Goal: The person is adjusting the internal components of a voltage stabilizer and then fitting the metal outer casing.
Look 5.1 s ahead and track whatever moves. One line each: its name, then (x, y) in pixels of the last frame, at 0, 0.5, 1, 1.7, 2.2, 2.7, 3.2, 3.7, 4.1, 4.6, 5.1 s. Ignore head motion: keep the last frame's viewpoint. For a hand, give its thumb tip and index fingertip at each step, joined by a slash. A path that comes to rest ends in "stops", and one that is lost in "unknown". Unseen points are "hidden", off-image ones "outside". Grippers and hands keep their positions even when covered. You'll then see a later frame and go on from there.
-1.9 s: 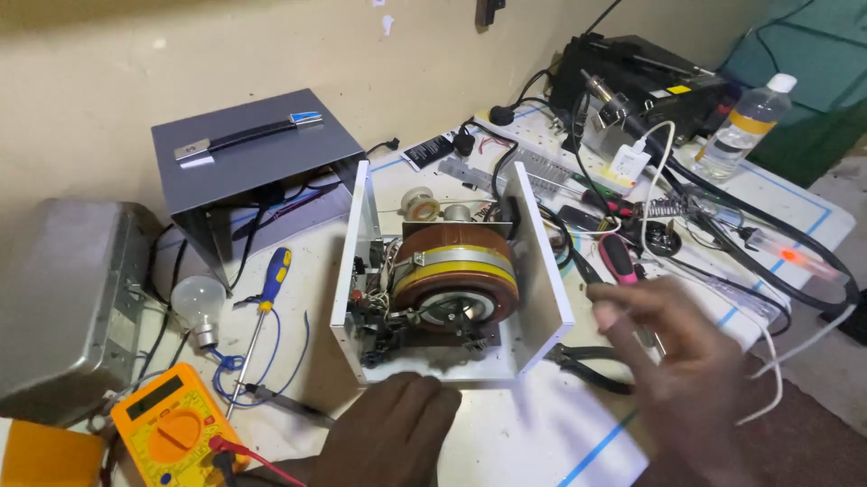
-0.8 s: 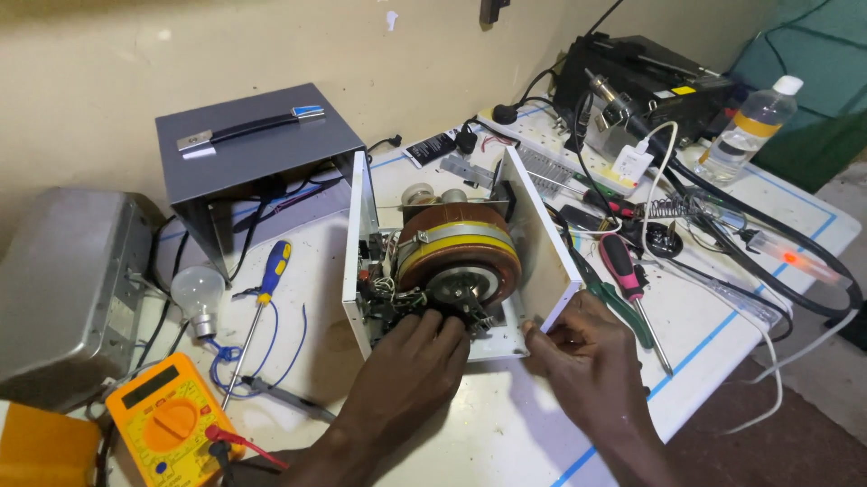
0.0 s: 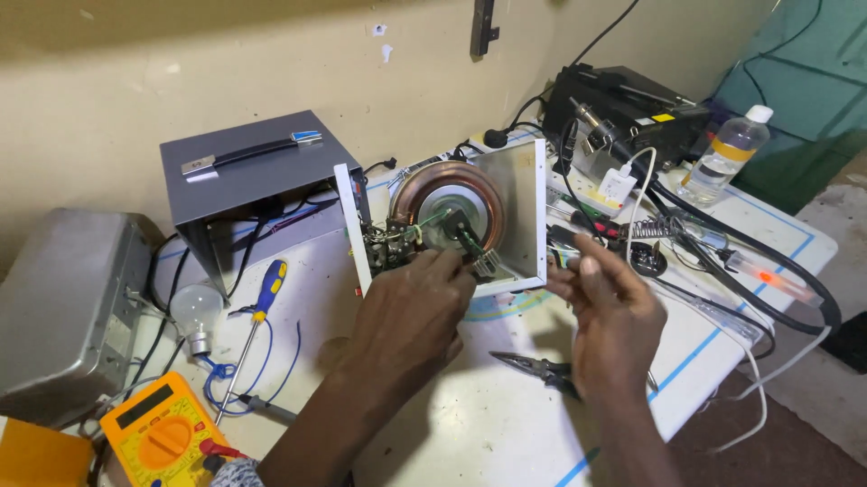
open white voltage stabilizer chassis with copper coil: (447, 227) (445, 209) (446, 210) (448, 226) (452, 221) (449, 237) (445, 230) (446, 237) (440, 237) (446, 252) (439, 253)
left hand: (447, 323)/(455, 303) (458, 293)/(458, 281) (447, 289)/(460, 282) (451, 325)/(460, 301) (456, 324)/(459, 302) (449, 331)/(463, 317) (454, 338)/(465, 308) (484, 307)/(482, 298) (483, 314)/(474, 294) (467, 327)/(469, 330) (450, 348)/(455, 330)
right hand: (589, 270)/(581, 243) (507, 282)/(513, 272) (505, 279)/(514, 273) (506, 298)/(513, 276) (505, 300)/(514, 271) (499, 321)/(507, 289) (496, 321)/(503, 290) (501, 330)/(509, 293) (515, 332)/(523, 330) (475, 235)/(457, 156) (439, 255)/(453, 211)

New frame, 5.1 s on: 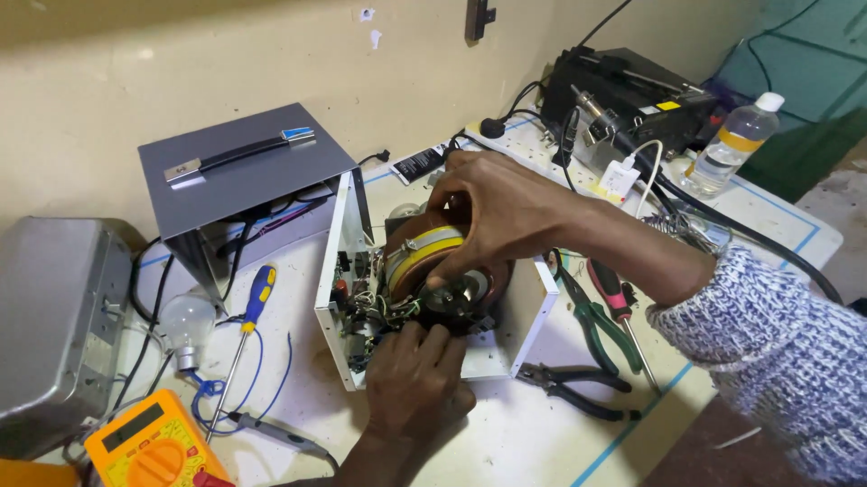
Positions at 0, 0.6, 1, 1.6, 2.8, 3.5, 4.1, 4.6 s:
open white voltage stabilizer chassis with copper coil: (433, 277) (437, 283) (427, 281) (426, 282) (421, 283) (419, 276) (420, 255) (420, 248)
left hand: (447, 372)/(452, 354) (445, 379)/(446, 366) (438, 379)/(441, 365) (438, 379)/(442, 365) (435, 378)/(437, 364) (434, 372)/(437, 354) (456, 346)/(439, 330) (444, 328)/(439, 316)
right hand: (432, 283)/(448, 230) (432, 295)/(452, 232) (420, 292)/(454, 238) (421, 296)/(431, 225) (410, 299)/(425, 231) (603, 195)/(593, 174) (485, 354)/(481, 327) (466, 338)/(474, 302)

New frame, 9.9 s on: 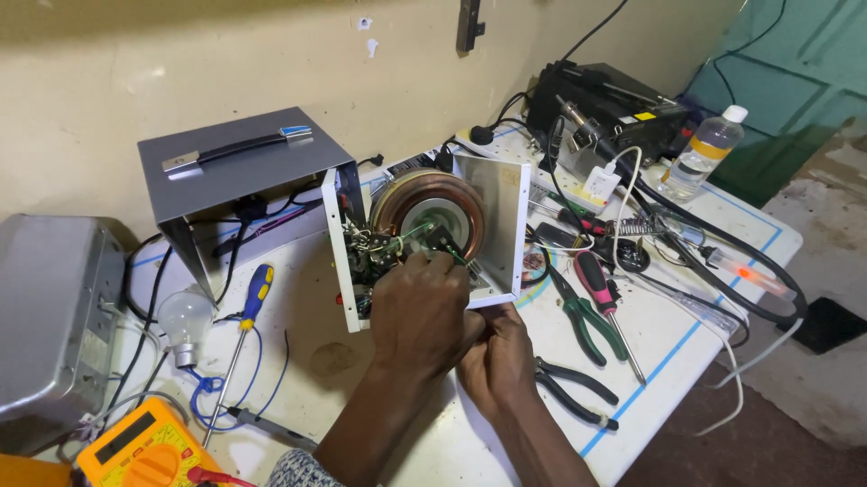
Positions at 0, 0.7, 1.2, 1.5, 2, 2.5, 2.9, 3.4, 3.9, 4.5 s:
open white voltage stabilizer chassis with copper coil: (427, 231) (432, 218) (431, 207) (430, 206) (438, 236) (416, 282) (416, 285) (427, 283) stops
left hand: (460, 311)/(452, 292) (481, 285)/(461, 277) (496, 269)/(455, 266) (497, 265)/(455, 263) (487, 306)/(469, 282) (422, 372)/(437, 354) (412, 380)/(431, 366) (393, 425)/(413, 426) (497, 297)/(475, 238) (499, 302)/(479, 236)
right hand: (474, 317)/(477, 282) (485, 299)/(499, 274) (490, 281)/(499, 268) (486, 286)/(494, 276) (548, 307)/(560, 308) (552, 330)/(545, 309) (534, 365)/(534, 312) (516, 344)/(523, 279) (512, 344)/(515, 272) (504, 329)/(516, 271)

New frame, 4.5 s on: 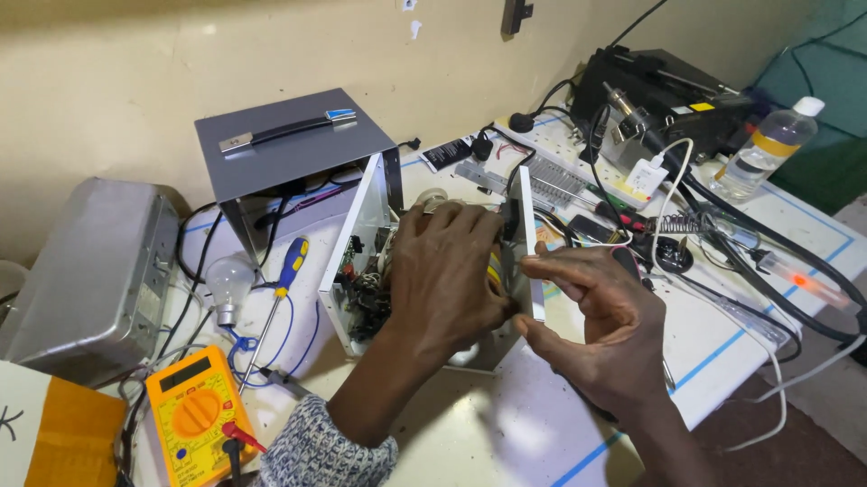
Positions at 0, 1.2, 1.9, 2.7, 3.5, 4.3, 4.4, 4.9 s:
left hand: (517, 294)/(501, 226) (507, 306)/(497, 231) (505, 296)/(497, 226) (400, 385)/(406, 341) (377, 393)/(405, 355) (377, 392)/(406, 362) (375, 390)/(405, 357) (378, 388)/(405, 348)
right hand: (517, 320)/(533, 263) (516, 312)/(534, 257) (521, 311)/(533, 257) (427, 290)/(414, 221) (426, 287)/(419, 216) (428, 285)/(423, 214) stops

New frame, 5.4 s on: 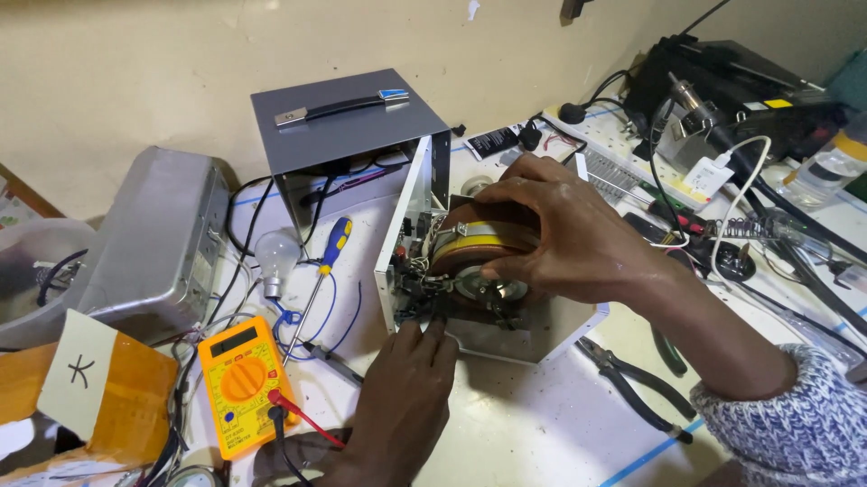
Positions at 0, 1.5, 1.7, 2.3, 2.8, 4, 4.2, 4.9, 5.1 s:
left hand: (425, 373)/(446, 346) (433, 375)/(462, 335) (429, 375)/(463, 329) (428, 376)/(462, 328) (425, 379)/(463, 337) (432, 372)/(457, 328) (446, 367)/(457, 329) (425, 370)/(455, 330) (432, 352)/(449, 344)

